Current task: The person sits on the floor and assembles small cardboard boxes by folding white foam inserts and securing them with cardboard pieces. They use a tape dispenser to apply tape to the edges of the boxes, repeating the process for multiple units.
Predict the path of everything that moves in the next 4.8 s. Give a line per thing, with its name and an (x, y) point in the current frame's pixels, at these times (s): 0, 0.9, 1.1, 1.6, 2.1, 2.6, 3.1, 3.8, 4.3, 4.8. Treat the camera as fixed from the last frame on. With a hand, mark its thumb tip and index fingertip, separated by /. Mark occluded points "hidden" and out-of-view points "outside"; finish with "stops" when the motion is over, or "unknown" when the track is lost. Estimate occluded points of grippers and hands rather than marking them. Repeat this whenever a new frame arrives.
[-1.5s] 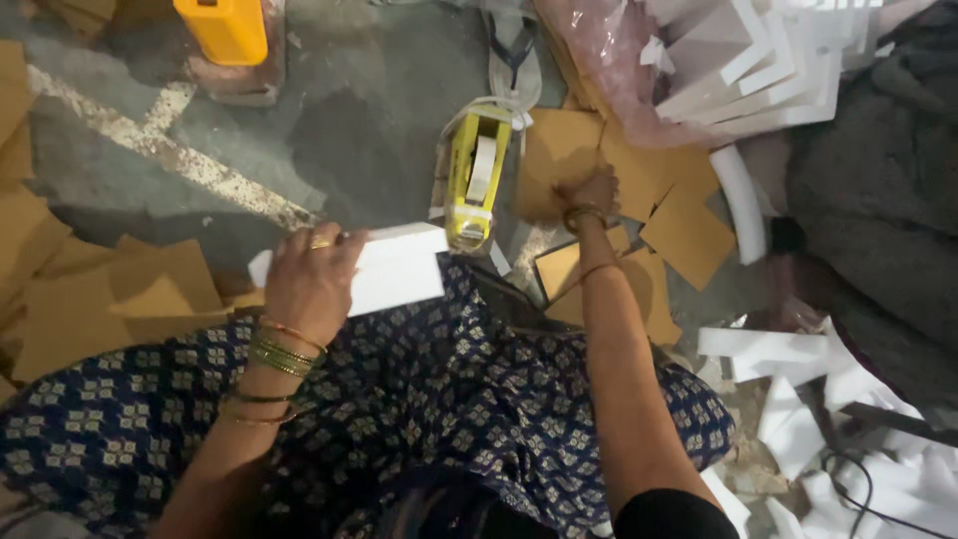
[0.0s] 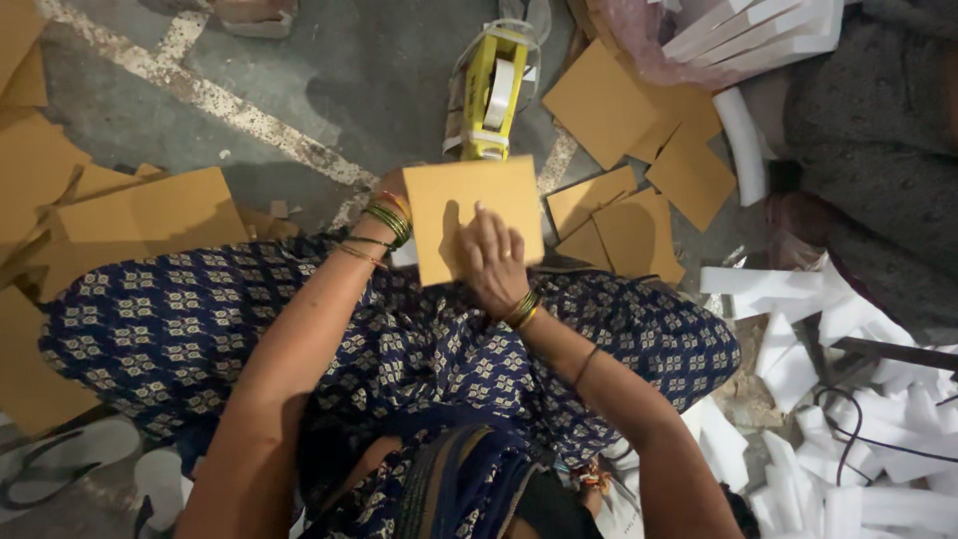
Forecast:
white L-shaped foam piece: (404, 252) (460, 187) (460, 185) (466, 189) (459, 211) (450, 226) (451, 217) (566, 147) (447, 225) (437, 204)
small creased brown cardboard sheet: (473, 219) (455, 245) (452, 252) (446, 232) (448, 252) (442, 263) (442, 256) (594, 202) (443, 265) (434, 246)
large brown cardboard sheet: (150, 222) (150, 222) (150, 222) (150, 222) (150, 222) (116, 257) (111, 257) (359, 184) (442, 185) (450, 189)
left hand: (457, 191)/(456, 177) (410, 205)/(459, 179) (422, 202)/(457, 180) (440, 215)/(451, 186) (378, 164)/(358, 142) (242, 223)/(215, 175) (197, 218)/(180, 204) (330, 72)/(327, 64) (419, 169)/(417, 154) (432, 187)/(435, 190)
right hand: (473, 258)/(464, 223) (458, 280)/(435, 251) (458, 282)/(444, 267) (457, 279)/(443, 225) (469, 231)/(468, 197) (464, 241)/(467, 209) (470, 238)/(469, 206) (594, 202)/(604, 187) (458, 240)/(458, 215) (454, 223)/(457, 194)

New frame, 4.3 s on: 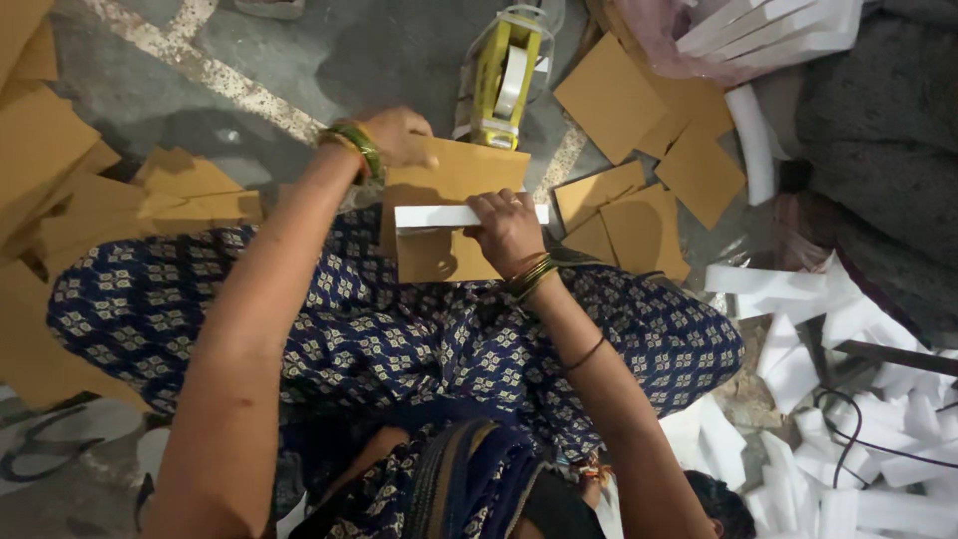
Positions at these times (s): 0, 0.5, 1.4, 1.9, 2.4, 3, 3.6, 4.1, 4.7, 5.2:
white L-shaped foam piece: (457, 216) (447, 195) (462, 190) (470, 193) (478, 177) (476, 180) (469, 191) (448, 183) (444, 186) (441, 187)
small creased brown cardboard sheet: (452, 255) (442, 236) (456, 234) (458, 231) (468, 220) (465, 223) (460, 231) (451, 232) (446, 233) (441, 237)
large brown cardboard sheet: (457, 172) (465, 177) (466, 175) (476, 176) (485, 162) (482, 164) (475, 176) hidden hidden hidden
left hand: (430, 158)/(428, 143) (443, 177)/(445, 181) (434, 205)/(385, 127) (426, 212)/(420, 175) (435, 210)/(428, 176) (438, 214)/(431, 176) (433, 219)/(417, 169) (482, 206)/(483, 180) (475, 209)/(481, 186) (480, 224)/(475, 181)
right hand: (468, 230)/(469, 204) (464, 214)/(468, 185) (488, 218)/(506, 196) (487, 221)/(515, 178) (500, 210)/(511, 187) (495, 214)/(509, 183) (487, 225)/(494, 208) (499, 211)/(500, 187) (534, 181)/(524, 187) (486, 234)/(488, 233)

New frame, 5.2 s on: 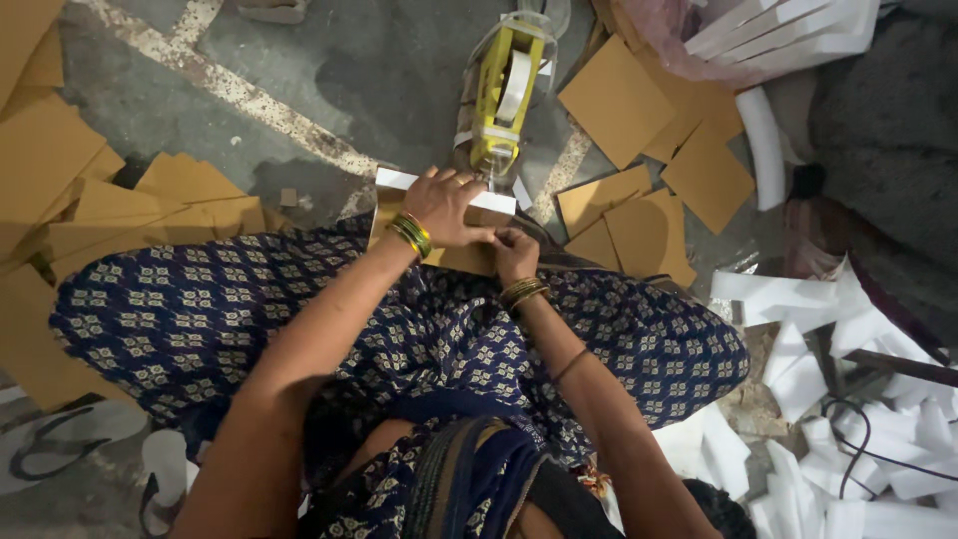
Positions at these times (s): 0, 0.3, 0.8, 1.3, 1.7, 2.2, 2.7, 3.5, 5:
white L-shaped foam piece: (445, 190) (437, 191) (443, 206) (447, 197) (486, 190) (506, 204) (497, 197) (511, 202) (487, 216)
small creased brown cardboard sheet: (445, 240) (438, 239) (439, 251) (445, 245) (478, 234) (489, 244) (490, 243) (484, 239) (494, 261)
left hand: (484, 227)/(479, 184) (471, 215)/(472, 183) (477, 219)/(481, 187) (476, 229)/(482, 181) (453, 201)/(455, 168) (451, 197)/(456, 176) (463, 195)/(466, 175) (467, 205)/(465, 177) (466, 231)/(468, 203)
right hand: (490, 236)/(492, 235) (515, 211)/(518, 212) (491, 198)/(494, 193) (507, 230)/(508, 204) (509, 230)/(518, 213) (559, 170)/(559, 156) (532, 170)/(518, 175) (489, 222)/(496, 217) (476, 194)/(475, 183)

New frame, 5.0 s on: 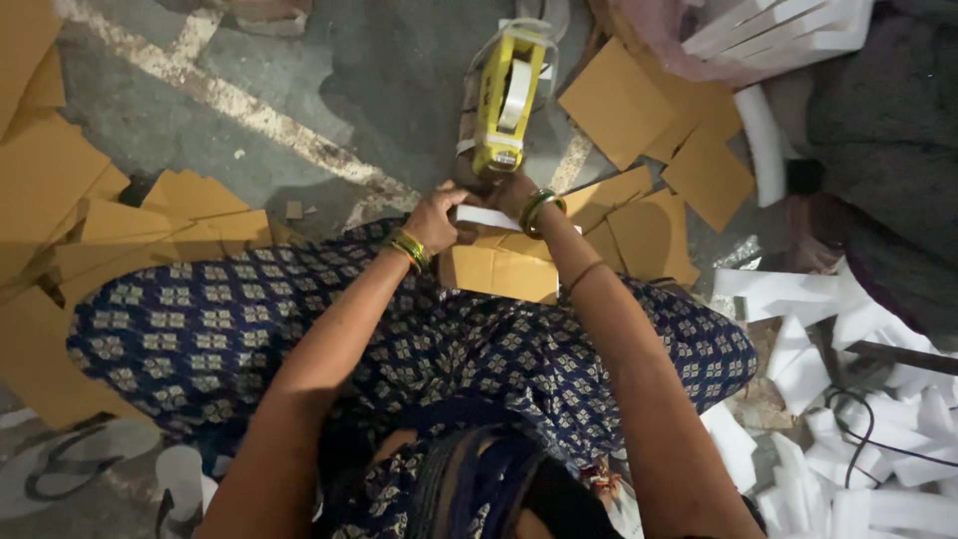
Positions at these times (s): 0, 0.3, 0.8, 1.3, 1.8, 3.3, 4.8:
white L-shaped foam piece: (494, 219) (518, 212) (548, 127) (453, 200) (433, 192) (433, 195) (481, 191)
small creased brown cardboard sheet: (501, 264) (502, 256) (544, 194) (448, 239) (440, 233) (438, 241) (467, 235)
left hand: (474, 235)/(476, 207) (470, 239)/(463, 210) (511, 206)/(495, 135) (487, 223)/(488, 211) (471, 209)/(482, 191) (485, 223)/(479, 182) (460, 194)/(424, 124)
right hand: (482, 195)/(481, 184) (474, 226)/(476, 204) (553, 174)/(577, 153) (543, 141)/(538, 146) (519, 199)/(509, 205) (516, 214)/(517, 212) (511, 229)/(511, 205)

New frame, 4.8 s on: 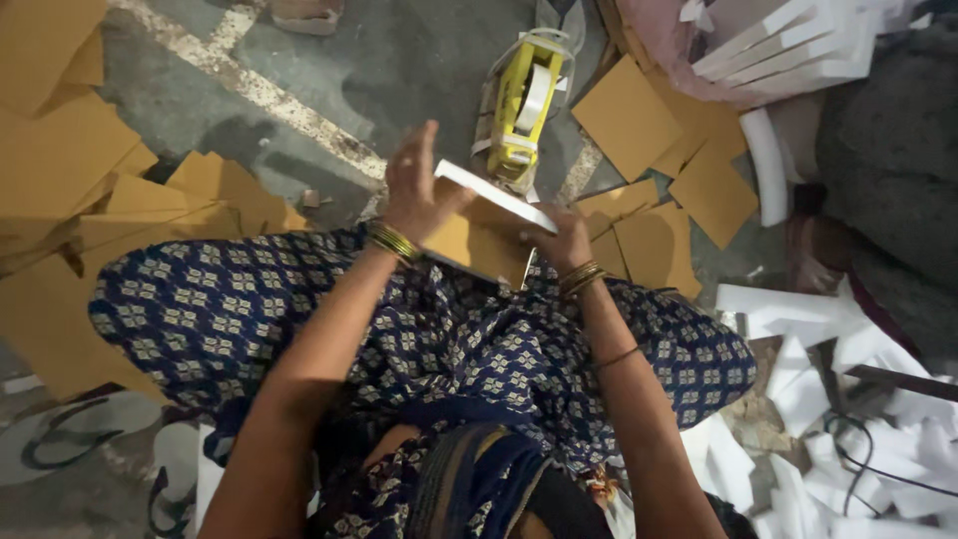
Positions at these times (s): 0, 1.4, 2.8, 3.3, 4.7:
white L-shaped foam piece: (495, 196) (532, 213) (525, 207) (522, 209) (630, 244)
small creased brown cardboard sheet: (479, 238) (518, 253) (512, 250) (511, 254) (591, 224)
left hand: (476, 197)/(445, 127) (492, 210)/(498, 185) (495, 210)/(497, 181) (494, 216)/(491, 186) (420, 211)/(427, 177)
right hand: (522, 236)/(523, 212) (560, 157)/(561, 158) (525, 178)/(527, 184) (503, 187)/(509, 183) (648, 167)/(659, 148)

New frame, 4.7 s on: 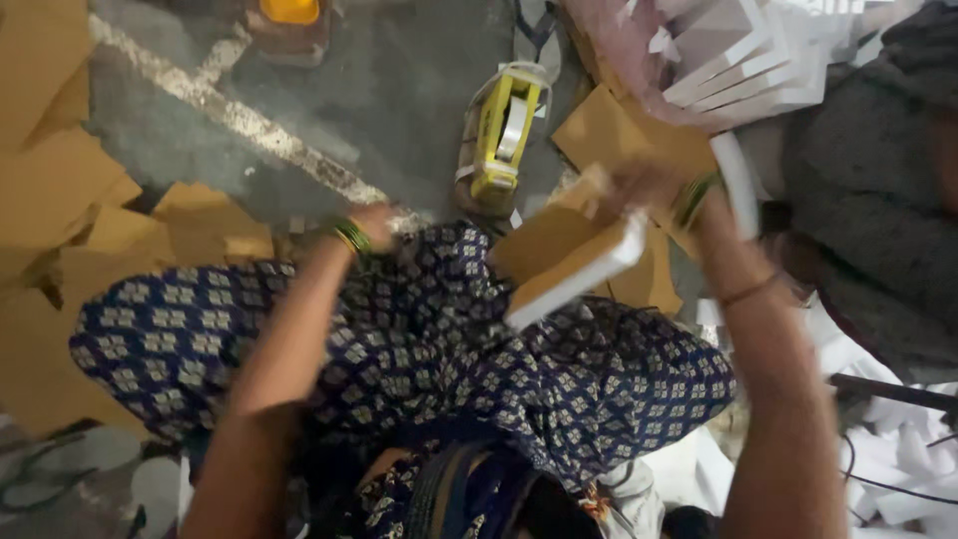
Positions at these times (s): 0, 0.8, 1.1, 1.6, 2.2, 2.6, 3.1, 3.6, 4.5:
large brown cardboard sheet: (165, 255) (205, 235) (272, 175) (299, 132) (311, 192) stops
white L-shaped foam piece: hidden (722, 28) (722, 28) (720, 73) (492, 156) (420, 231) (439, 270) (421, 281) (471, 223)
white L-shaped foam piece: hidden hidden hidden (772, 70) (566, 135) (566, 135) (585, 162) (560, 230) (560, 230)
white L-shaped foam piece: hidden hidden hidden (795, 81) (686, 98) stops
small creased brown cardboard sheet: (603, 132) (605, 114) (587, 129) (587, 129) (587, 129) (602, 160) (637, 119) (492, 261) (455, 284)
left hand: (397, 246)/(403, 213) (257, 197)/(239, 178) (274, 133)/(259, 123) (214, 80)/(212, 90) (445, 194)/(418, 151) (393, 227)/(384, 181) (433, 258)/(445, 223) (460, 239)/(459, 224) (461, 234)/(458, 219)
right hand: (610, 197)/(619, 179) (618, 118)/(630, 106) (656, 77)/(664, 56) (720, 131)/(729, 112) (537, 247)/(538, 241) (582, 180)/(593, 154) (651, 182)/(650, 164) (514, 268)/(513, 246) (463, 309)/(450, 263)

